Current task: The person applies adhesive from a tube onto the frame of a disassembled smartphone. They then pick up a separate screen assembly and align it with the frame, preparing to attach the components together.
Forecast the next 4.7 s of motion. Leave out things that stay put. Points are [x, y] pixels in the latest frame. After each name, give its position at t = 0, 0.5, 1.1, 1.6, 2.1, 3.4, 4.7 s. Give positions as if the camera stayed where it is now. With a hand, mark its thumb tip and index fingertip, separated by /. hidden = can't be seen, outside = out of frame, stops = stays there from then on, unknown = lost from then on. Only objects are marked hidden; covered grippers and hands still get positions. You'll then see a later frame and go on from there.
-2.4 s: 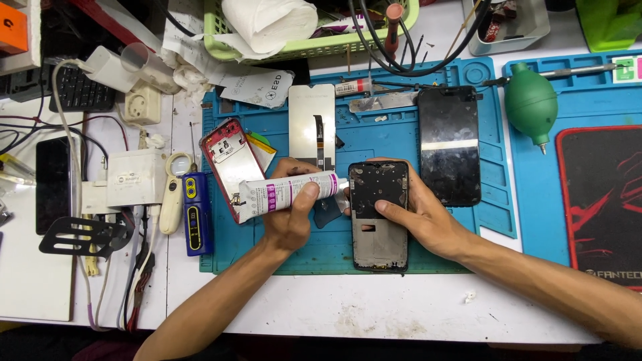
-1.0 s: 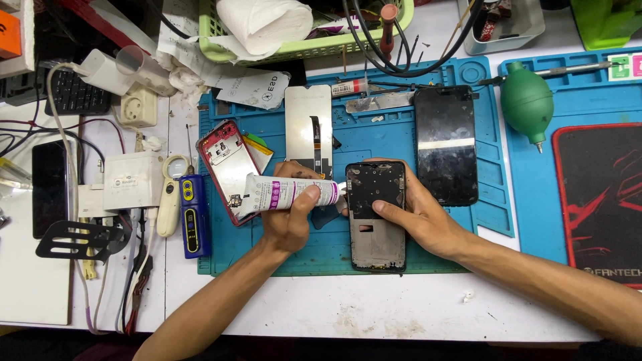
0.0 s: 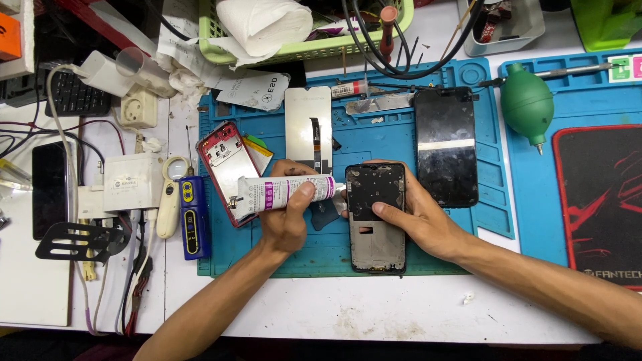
left hand: [308, 184]/[312, 180] [312, 187]/[314, 181] [314, 190]/[316, 186] [319, 197]/[318, 196] [319, 195]/[319, 193] [314, 191]/[315, 190] [326, 205]/[325, 205]

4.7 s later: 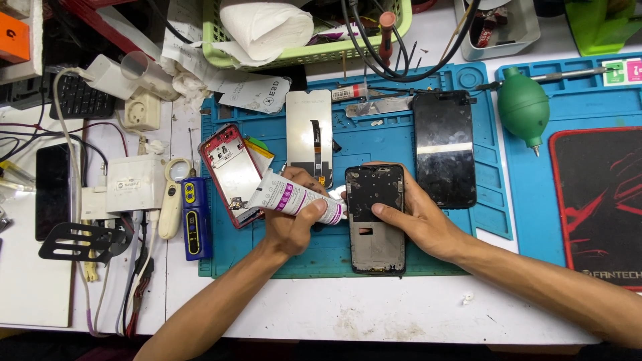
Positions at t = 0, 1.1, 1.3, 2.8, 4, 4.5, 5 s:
white and purple adhesive tube: [298, 200] [298, 200] [297, 200] [294, 196] [288, 169] [290, 173] [290, 179]
black and grey smartphone frame: [376, 220] [376, 220] [376, 219] [376, 220] [375, 223] [386, 198] [385, 198]
left hand: [327, 206]/[325, 205] [325, 205]/[325, 204] [323, 203]/[323, 203] [316, 195]/[319, 194] [295, 165]/[314, 157] [309, 171]/[324, 181] [312, 179]/[321, 183]
right hand: [379, 202]/[367, 164] [379, 201]/[367, 163] [379, 201]/[368, 165] [378, 202]/[366, 164] [375, 215]/[366, 166] [390, 186]/[390, 148] [383, 190]/[382, 150]

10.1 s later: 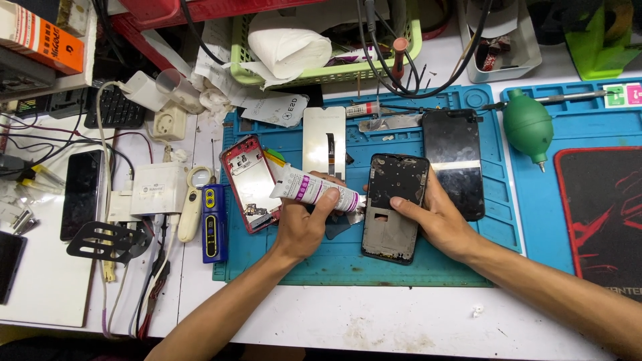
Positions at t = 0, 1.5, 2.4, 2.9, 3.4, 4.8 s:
black and grey smartphone frame: [394, 208] [400, 189] stops
left hand: [335, 193]/[343, 189] [335, 194]/[338, 195] [337, 193]/[338, 202] [335, 192]/[337, 198] [332, 191]/[334, 196] [332, 189]/[339, 192]
right hand: [401, 197]/[401, 159] [390, 203]/[401, 154] stops

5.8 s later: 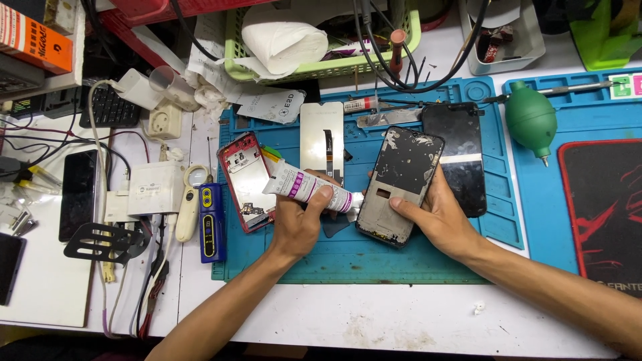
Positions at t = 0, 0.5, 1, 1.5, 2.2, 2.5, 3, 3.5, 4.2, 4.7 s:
white and purple adhesive tube: [309, 189] [309, 189] [308, 188] [309, 189] [309, 188] [309, 188] [310, 189] [312, 194] [322, 200] [321, 199]
left hand: [329, 189]/[338, 188] [329, 188]/[336, 185] [329, 188]/[337, 186] [329, 188]/[337, 186] [329, 188]/[337, 184] [327, 187]/[337, 184] [329, 188]/[337, 184] [330, 195]/[334, 196] [341, 204]/[344, 202] [339, 201]/[345, 203]

